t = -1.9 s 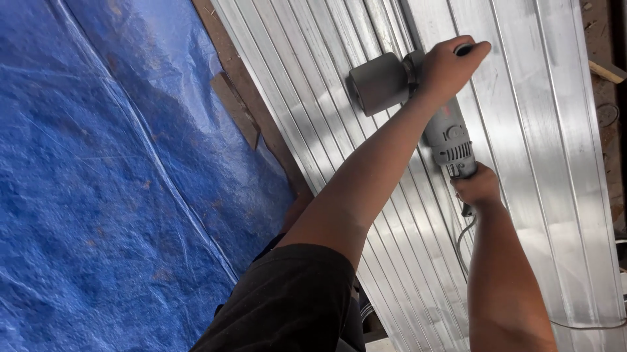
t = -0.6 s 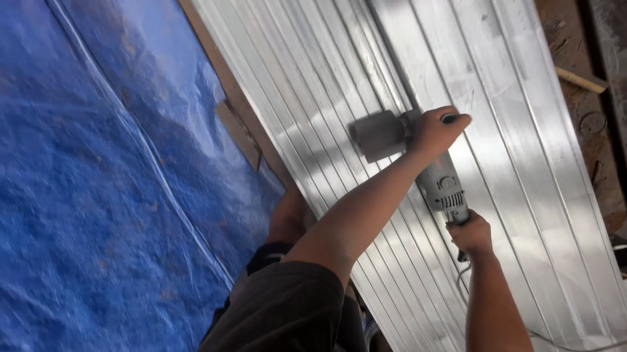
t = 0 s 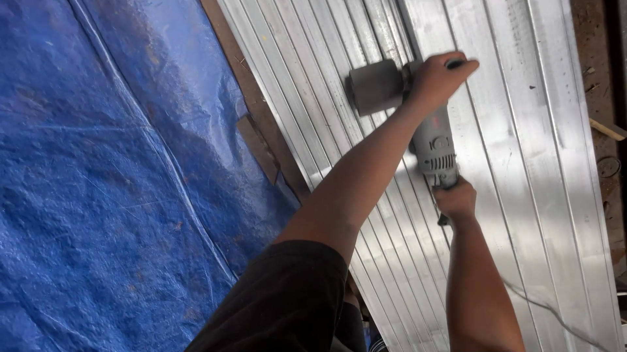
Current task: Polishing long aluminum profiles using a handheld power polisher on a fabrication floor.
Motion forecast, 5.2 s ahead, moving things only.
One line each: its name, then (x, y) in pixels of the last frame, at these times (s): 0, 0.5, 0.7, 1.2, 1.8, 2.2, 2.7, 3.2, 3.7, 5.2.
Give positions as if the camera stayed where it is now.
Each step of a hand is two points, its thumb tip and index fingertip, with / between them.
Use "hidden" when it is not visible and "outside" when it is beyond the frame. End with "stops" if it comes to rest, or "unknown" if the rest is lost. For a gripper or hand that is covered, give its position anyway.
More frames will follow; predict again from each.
gray corded drum polisher: (427, 124) (430, 112) (441, 155) (460, 225) (440, 139) (426, 104) (460, 169) (466, 198) (447, 119) (442, 213)
left hand: (477, 63)/(465, 79) (486, 52)/(469, 67) (501, 110)/(488, 121) (520, 203)/(507, 212) (499, 92)/(485, 104) (476, 28)/(448, 44) (512, 120)/(503, 132) (519, 160)/(508, 173) (499, 65)/(484, 81) (485, 183)/(473, 195)
right hand: (437, 189)/(442, 187) (434, 184)/(440, 182) (442, 216)/(452, 210) (455, 282)/(464, 279) (441, 206)/(444, 205) (436, 173)/(440, 172) (478, 228)/(481, 228) (479, 254)/(482, 252) (463, 186)/(468, 181) (455, 265)/(460, 260)

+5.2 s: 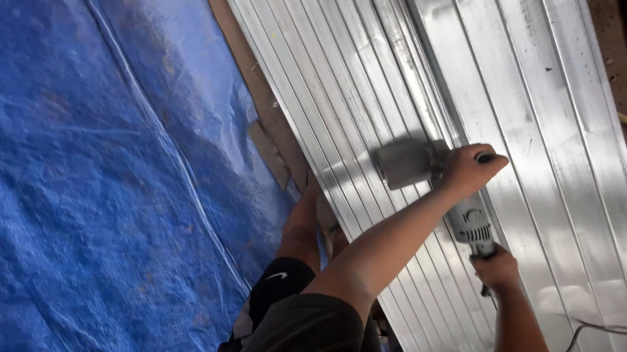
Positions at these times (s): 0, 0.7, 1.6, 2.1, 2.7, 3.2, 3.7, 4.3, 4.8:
gray corded drum polisher: (458, 200) (414, 75) (458, 216) (423, 150) (401, 98) (428, 198) (440, 234) (377, 121) (360, 93)
left hand: (503, 159)/(490, 173) (445, 8)/(439, 20) (510, 184)/(495, 189) (466, 103)/(460, 105) (437, 32)/(432, 32) (479, 163)/(473, 162) (489, 208)/(478, 213) (401, 68)/(399, 68) (375, 28)/(366, 39)
right hand: (474, 258)/(480, 253) (436, 148)/(444, 145) (471, 274)/(476, 274) (440, 214)/(443, 211) (424, 166)/(430, 162) (439, 253)/(446, 254) (450, 293)/(455, 290) (402, 185)/(411, 179) (392, 163)/(399, 160)

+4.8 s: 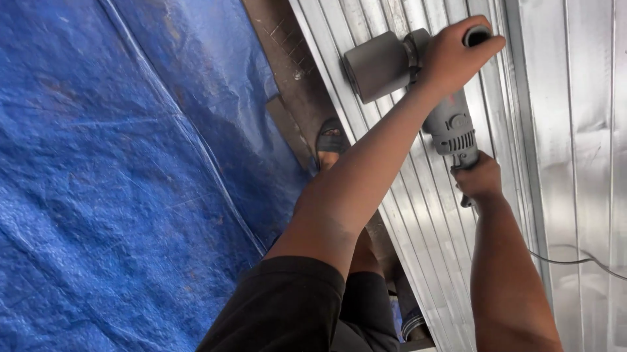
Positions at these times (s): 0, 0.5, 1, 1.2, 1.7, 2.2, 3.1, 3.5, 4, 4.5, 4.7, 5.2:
gray corded drum polisher: (442, 102) (464, 190) (475, 219) (464, 195) (446, 103) (450, 114) (435, 213) (409, 149) (405, 102) (443, 190) (453, 215) (446, 219)
left hand: (500, 44)/(483, 55) (524, 164)/(513, 161) (533, 203)/(524, 205) (527, 177)/(519, 173) (503, 47)/(490, 55) (512, 61)/(497, 71) (485, 196)/(476, 194) (458, 110)/(449, 112) (459, 50)/(442, 58) (500, 175)/(488, 175) (507, 210)/(497, 213) (500, 215)/(490, 216)
right hand: (457, 172)/(463, 168) (470, 245)/(475, 239) (479, 271)/(482, 266) (467, 247)/(472, 242) (458, 174)/(462, 169) (461, 180)/(467, 176) (444, 263)/(450, 253) (423, 209)/(431, 201) (420, 173)/(424, 168) (448, 234)/(457, 227) (456, 257)/(463, 251) (448, 258)/(456, 247)

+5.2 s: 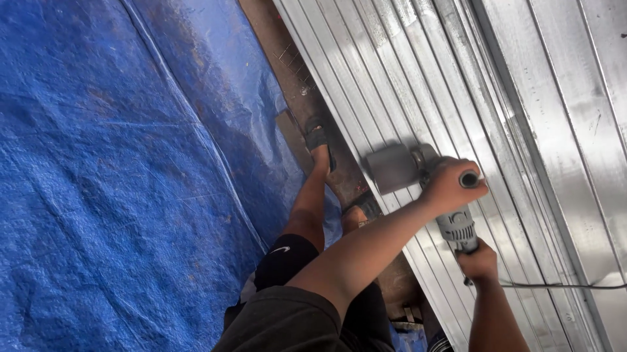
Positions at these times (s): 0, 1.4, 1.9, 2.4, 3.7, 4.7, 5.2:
gray corded drum polisher: (444, 202) (443, 211) (400, 112) (362, 26) (364, 44) (391, 94) (360, 41)
left hand: (485, 178)/(477, 181) (480, 174)/(470, 184) (431, 49)/(426, 63) outside outside (405, 13)/(397, 28) outside
right hand: (458, 252)/(467, 242) (461, 265)/(468, 261) (423, 179)/(433, 172) (391, 107)/(403, 99) (395, 116)/(413, 107) (421, 166)/(436, 157) (390, 114)/(408, 106)

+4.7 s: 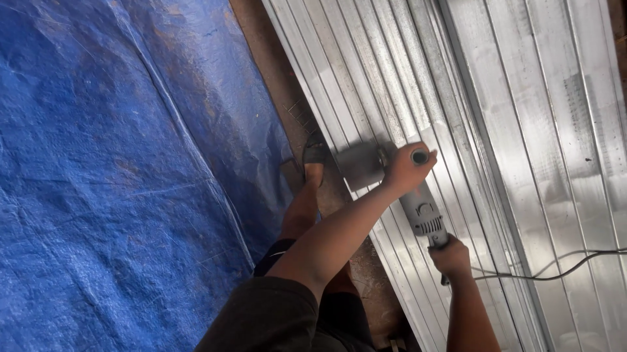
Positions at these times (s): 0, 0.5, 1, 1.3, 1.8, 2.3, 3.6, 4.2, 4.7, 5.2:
gray corded drum polisher: (410, 193) (385, 144) (363, 73) (385, 100) (442, 178) (411, 101) (448, 186) (412, 75) (446, 74) (477, 150)
left hand: (435, 151)/(428, 160) (405, 92)/(399, 99) (384, 7)/outside (413, 41)/(403, 55) (485, 136)/(479, 140) (450, 39)/(446, 47) (491, 143)/(487, 145) (442, 5)/(437, 14) (486, 7)/(477, 17) (520, 96)/(506, 109)
right hand: (430, 248)/(441, 238) (406, 204)/(420, 193) (390, 143)/(394, 141) (408, 167)/(414, 163) (452, 240)/(462, 231) (429, 169)/(433, 166) (460, 246)/(469, 237) (433, 147)/(444, 139) (462, 146)/(471, 138) (498, 213)/(500, 213)

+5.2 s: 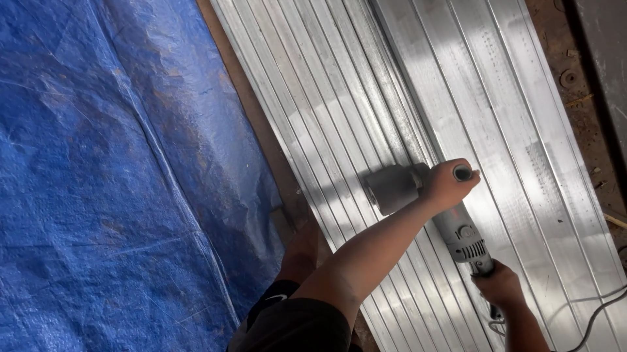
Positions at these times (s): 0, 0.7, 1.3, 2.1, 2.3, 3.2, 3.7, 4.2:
gray corded drum polisher: (448, 216) (418, 124) (443, 192) (422, 222) (401, 189) (436, 152) (474, 218) (482, 242)
left hand: (478, 172)/(468, 183) (440, 69)/(425, 80) (477, 145)/(469, 153) (451, 183)/(444, 188) (420, 148)/(415, 154) (468, 101)/(451, 106) (513, 184)/(496, 192) (525, 214)/(510, 222)
right hand: (476, 277)/(478, 276) (452, 191)/(453, 185) (469, 250)/(474, 245) (445, 277)/(454, 268) (420, 249)/(431, 236) (456, 217)/(461, 214) (493, 278)/(498, 271) (497, 301)/(501, 294)

